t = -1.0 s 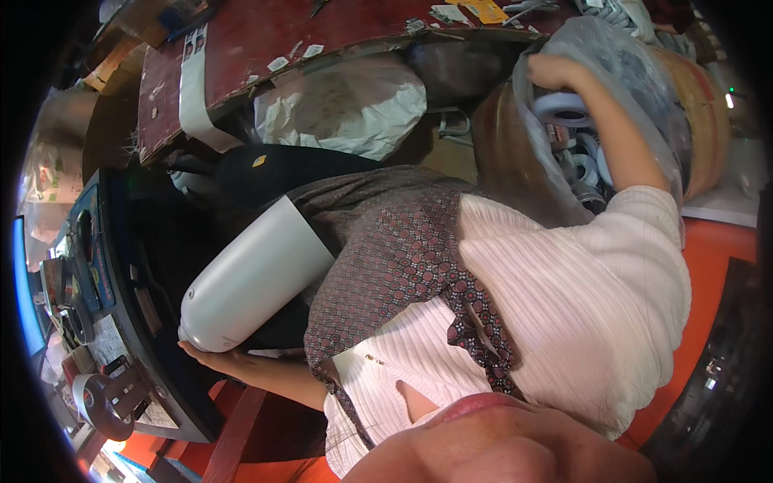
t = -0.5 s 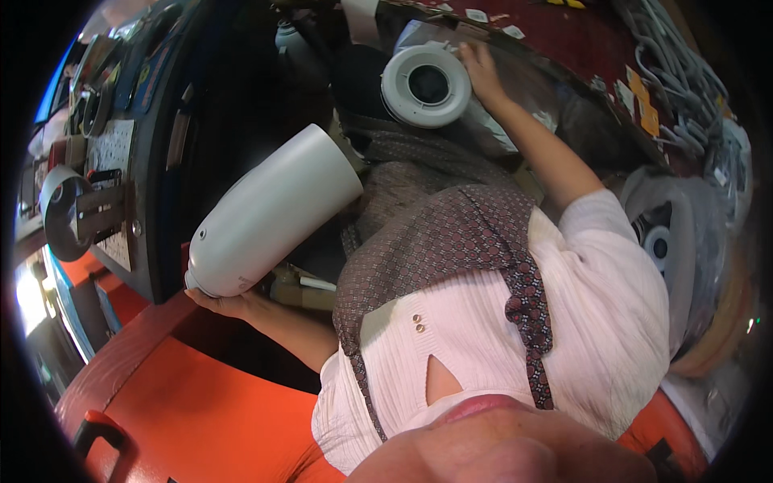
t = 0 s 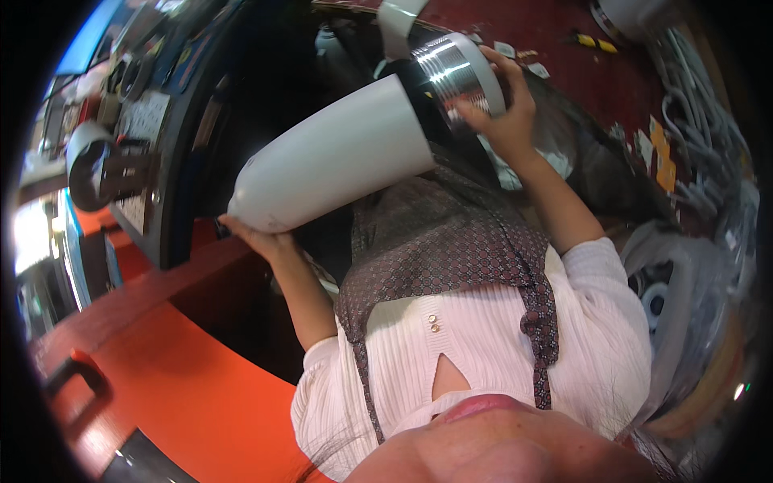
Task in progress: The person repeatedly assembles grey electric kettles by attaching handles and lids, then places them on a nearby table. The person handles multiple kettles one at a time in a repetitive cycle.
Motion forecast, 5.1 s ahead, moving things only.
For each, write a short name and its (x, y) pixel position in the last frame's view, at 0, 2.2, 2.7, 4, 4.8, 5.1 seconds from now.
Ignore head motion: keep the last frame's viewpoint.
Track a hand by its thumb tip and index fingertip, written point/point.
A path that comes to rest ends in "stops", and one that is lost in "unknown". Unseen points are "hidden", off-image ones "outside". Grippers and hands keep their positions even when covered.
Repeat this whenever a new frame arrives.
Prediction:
grey kettle body: (332, 157) (323, 177) (351, 172) (337, 188) (446, 29) hidden
grey U-shaped handle: hidden (428, 114) (400, 102) (292, 57) hidden hidden
left hand: (221, 219)/(239, 189) (319, 179)/(289, 199) (380, 190)/(339, 226) (317, 130)/(299, 108) (391, 185)/(390, 168) (290, 237)/(286, 233)
right hand: (453, 106)/(480, 55) (474, 115)/(476, 145) (388, 60)/(383, 80) (361, 144)/(340, 143) (560, 6)/(553, 8) outside

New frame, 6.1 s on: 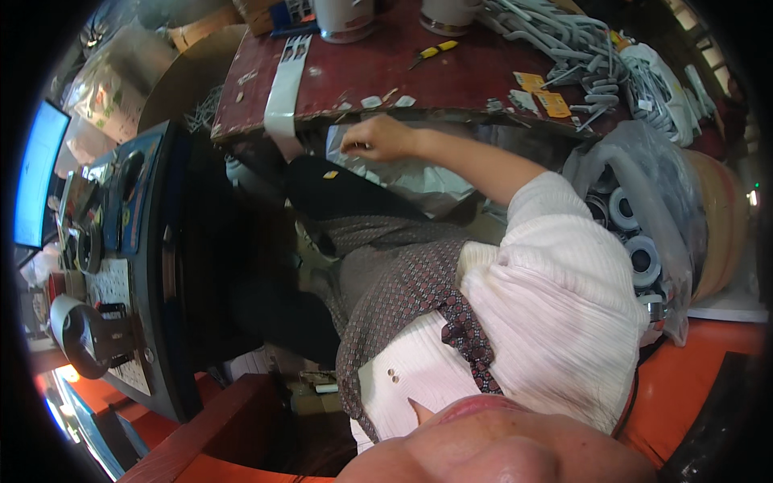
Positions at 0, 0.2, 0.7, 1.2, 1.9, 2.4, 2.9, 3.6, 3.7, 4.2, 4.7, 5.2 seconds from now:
grey kettle body: hidden hidden (243, 241) (280, 250) (272, 222) (272, 222) (272, 222) (269, 274) (267, 282) (270, 290) (267, 295) (269, 298)
white strip of stickers: (285, 94) (285, 94) (285, 94) (285, 94) (285, 81) (295, 99) (288, 128) (275, 118) (281, 119) (283, 95) stops
red and silver oval sticker: hidden hidden hidden hidden hidden hidden hidden hidden (279, 85) (225, 241) (216, 267) (216, 269)
left hand: (318, 379)/(311, 382) (300, 382)/(292, 382) (209, 388)/(184, 389) (204, 229)/(185, 216) (287, 138)/(292, 96) (294, 168)/(296, 169) (269, 184)/(277, 147) (192, 235)/(194, 266) (190, 245)/(194, 268) (196, 275)/(200, 265) (199, 280)/(196, 270) (206, 283)/(199, 275)
right hand: (349, 153)/(345, 148) (365, 150)/(360, 146) (285, 119)/(269, 134) (217, 188)/(225, 193) (299, 39)/(303, 30) (291, 47)/(291, 34) (280, 96)/(275, 76) (272, 94)/(276, 90) (274, 101)/(276, 96) (236, 210)/(225, 207) (224, 250)/(219, 247) (218, 249)/(217, 242)

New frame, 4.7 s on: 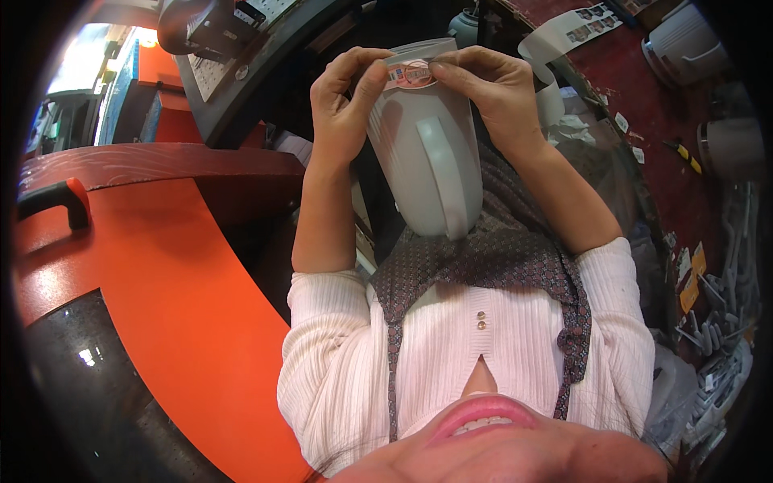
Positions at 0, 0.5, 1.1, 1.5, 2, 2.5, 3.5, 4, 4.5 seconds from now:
grey kettle body: (425, 142) (423, 146) (495, 77) (501, 184) (441, 159) (529, 204) (494, 189) (497, 17) (369, 33)
yellow utility knife: (686, 156) (686, 156) (686, 156) (686, 156) (671, 149) (583, 170) (563, 226) (638, 193) (685, 170)
red and silver oval sticker: (411, 75) (409, 77) (554, 27) hidden hidden hidden hidden hidden hidden
left hand: (386, 67)/(388, 57) (387, 75)/(387, 63) (336, 74)/(341, 44) (451, 259)/(467, 179) (366, 166)/(338, 83) (522, 221)/(529, 52) (536, 241)/(552, 227) outside (245, 49)/(234, 46)
right hand: (436, 73)/(432, 65) (432, 67)/(437, 61) (565, 15)/(549, 24) (554, 134)/(551, 138) (668, 149)/(677, 146) (601, 182)/(596, 163) (570, 233)/(582, 244) (661, 168)/(654, 172) (567, 164)/(569, 175)

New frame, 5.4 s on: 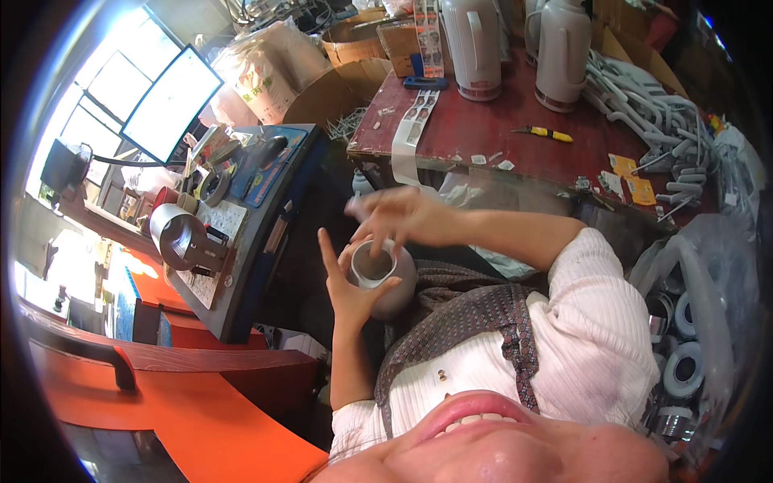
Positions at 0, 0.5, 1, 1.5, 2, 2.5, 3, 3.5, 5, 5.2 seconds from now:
grey kettle body: (382, 275) (405, 271) (431, 256) (297, 293) (206, 137) (179, 234) stops
grey kettle body: (179, 237) (179, 237) (179, 237) (187, 237) (194, 237) (154, 321) (157, 306) (366, 274) (364, 285) (350, 288)
grey kettle base with metal band: hidden hidden hidden hidden hidden hidden hidden hidden (493, 137) (463, 112)
small translucent sealing ring: (359, 208) (385, 259) (408, 256) hidden hidden hidden hidden hidden hidden hidden
left hand: (404, 279)/(319, 230) (410, 268)/(339, 222) (428, 266)/(372, 215) (284, 264)/(280, 275) (165, 261)/(159, 258) (179, 320)/(174, 313) (208, 312)/(188, 318) (264, 262)/(276, 252) (287, 272)/(300, 269) (267, 299)/(281, 289)
right hand: (386, 221)/(367, 217) (409, 267)/(402, 266) (431, 269)/(425, 261) (424, 267)/(380, 241) (251, 141)/(240, 132) (202, 223)/(189, 212) (227, 261)/(178, 229) (436, 252)/(412, 248) (518, 118)/(507, 119) (491, 90)/(482, 97)

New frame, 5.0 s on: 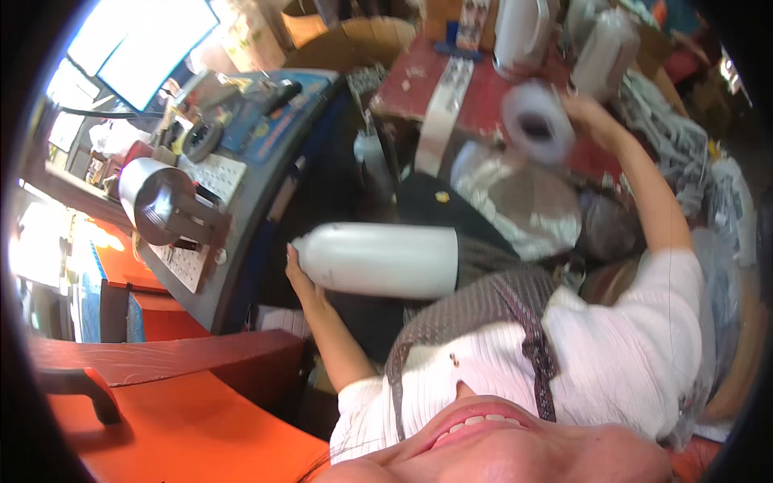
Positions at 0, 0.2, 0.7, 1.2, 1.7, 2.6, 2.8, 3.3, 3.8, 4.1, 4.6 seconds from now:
grey kettle body: (377, 260) (364, 262) (358, 239) (382, 209) (396, 217) (434, 195) (396, 257) (389, 218) (431, 227) (437, 240) (419, 218)
grey kettle base with metal band: (537, 122) (495, 89) (492, 98) (471, 145) (458, 162) (484, 147) (481, 248) (418, 219) hidden hidden hidden
grey U-shaped handle: hidden hidden hidden hidden hidden hidden hidden (638, 131) (529, 207) (512, 144) (434, 172)
left hand: (289, 244)/(302, 240) (265, 276)/(279, 263) (265, 293)/(271, 273) (287, 278)/(291, 248) (281, 303)/(273, 263) (261, 277)/(263, 236) (250, 232)/(256, 210) (329, 229)/(321, 239) (374, 223)/(363, 232) (403, 254)/(377, 255) (437, 249)/(405, 274)
right hand: (569, 110)/(552, 107) (529, 74)/(517, 78) (493, 123)/(494, 96) (474, 186)/(484, 116) (455, 142)/(440, 140) (500, 146)/(478, 137) (503, 185)/(498, 193) (649, 122)/(656, 123) (554, 200)/(554, 213) (498, 144)/(491, 167) (415, 182)/(406, 206)

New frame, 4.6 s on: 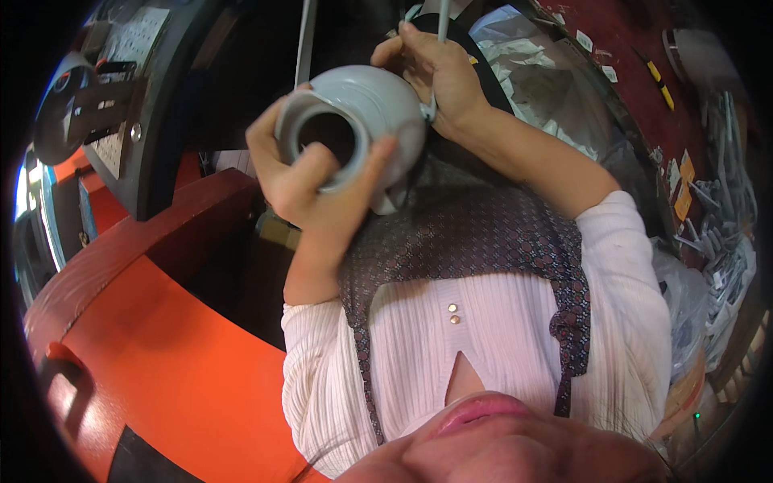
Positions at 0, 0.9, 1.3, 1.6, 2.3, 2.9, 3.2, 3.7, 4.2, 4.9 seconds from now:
grey kettle body: (360, 123) (382, 126) (394, 14) (745, 138) hidden hidden hidden hidden hidden hidden
grey kettle body: hidden hidden hidden hidden hidden hidden hidden (377, 268) (302, 234) (436, 58)
grey kettle base with metal band: hidden hidden hidden (658, 75) (679, 37) (680, 47) stops
grey U-shaped handle: (442, 24) outside (211, 17) (730, 190) hidden hidden hidden hidden hidden hidden
red and silver oval sticker: hidden hidden hidden hidden hidden outside outside (481, 6) (456, 58) outside
left hand: (402, 148)/(344, 175) (298, 47)/(270, 19) (259, 36)/(260, 2) (501, 178)/(525, 100) (603, 166)/(640, 145) (409, 87)/(415, 70) (285, 147)/(281, 139) (355, 260)/(330, 265) (287, 215)/(272, 220) (392, 190)/(383, 161)
right hand: (405, 30)/(382, 61) (465, 25)/(391, 50) (468, 90)/(474, 73) unknown

